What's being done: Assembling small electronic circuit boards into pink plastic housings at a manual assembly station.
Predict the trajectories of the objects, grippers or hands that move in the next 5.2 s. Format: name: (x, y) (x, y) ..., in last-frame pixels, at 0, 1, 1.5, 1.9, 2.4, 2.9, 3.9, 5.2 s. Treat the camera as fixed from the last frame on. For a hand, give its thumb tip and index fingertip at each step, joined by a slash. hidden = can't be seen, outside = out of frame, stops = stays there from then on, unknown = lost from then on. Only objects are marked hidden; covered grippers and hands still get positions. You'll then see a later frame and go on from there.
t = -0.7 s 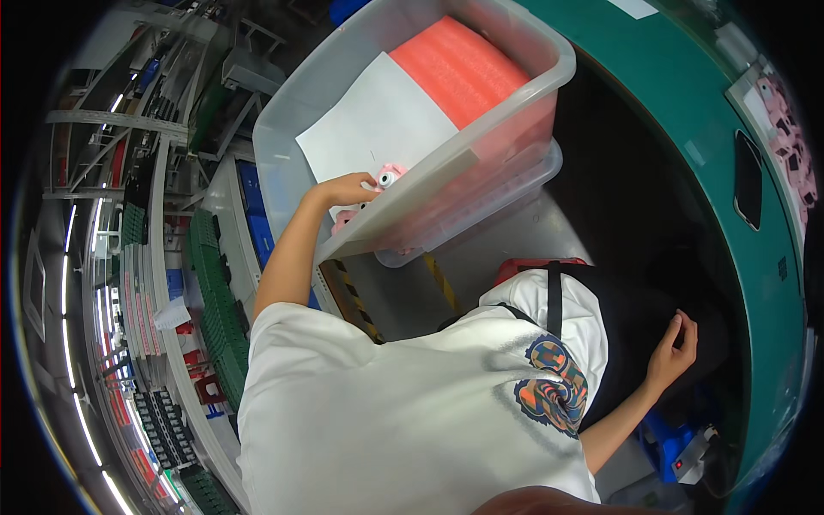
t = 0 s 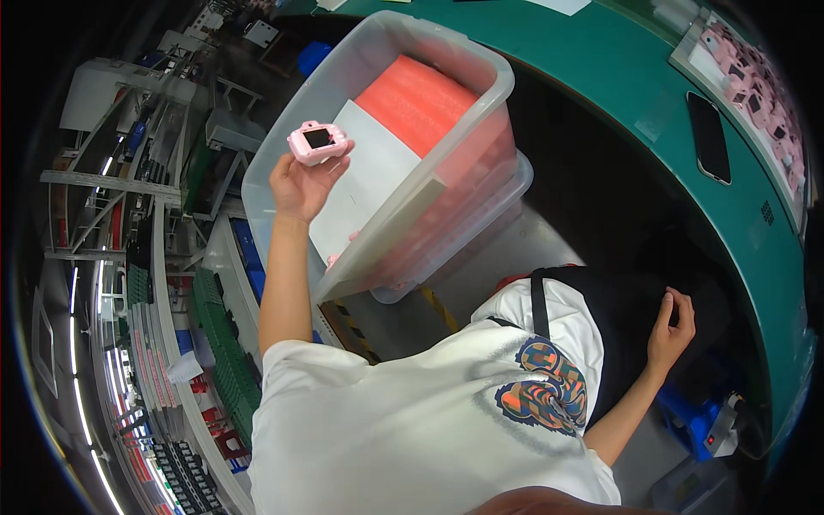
pink toy camera housing: (318, 142) (724, 357) (728, 348) (701, 390) (657, 247) (695, 249) (740, 209) (748, 197)
clear sheet of black stickers: (766, 214) (766, 214) (766, 214) (766, 214) (766, 214) (734, 220) (759, 204) (759, 196)
left hand: (301, 145)/(328, 131) (727, 363)/(730, 360) (734, 350)/(736, 349) (703, 392)/(704, 392) (664, 254)/(682, 241) (703, 253)/(719, 231) (752, 200)/(753, 202) (759, 192)/(754, 198)
right hand: (667, 297)/(668, 292) (646, 391)/(650, 383) (651, 377)/(654, 370) (681, 416)/(684, 406) (748, 194)/(757, 178) (724, 251)/(730, 230) (755, 222)/(759, 215) (755, 217)/(758, 204)

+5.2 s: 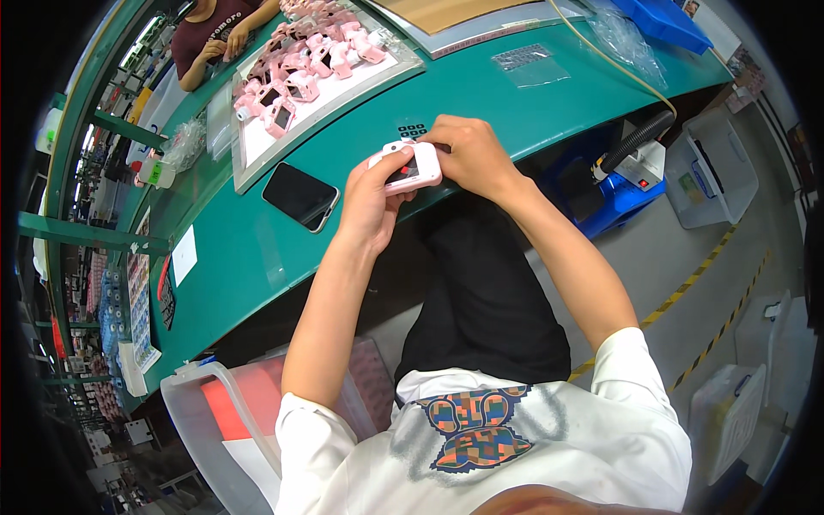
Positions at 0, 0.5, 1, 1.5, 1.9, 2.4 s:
pink toy camera housing: (407, 167) (400, 164) (441, 247) (449, 250) (455, 254) (461, 254)
small black sticker: hidden (436, 135) (443, 224) (450, 233) (463, 235) hidden
left hand: (403, 151)/(412, 154) (399, 154)/(401, 153) (434, 245)/(439, 206) (452, 248)/(460, 210) (457, 248)/(465, 212) (463, 241)/(475, 216)
right hand: (435, 153)/(424, 142) (446, 145)/(438, 137) (467, 222)/(462, 219) (485, 230)/(482, 234) (496, 235)/(495, 238) (497, 237)/(497, 237)

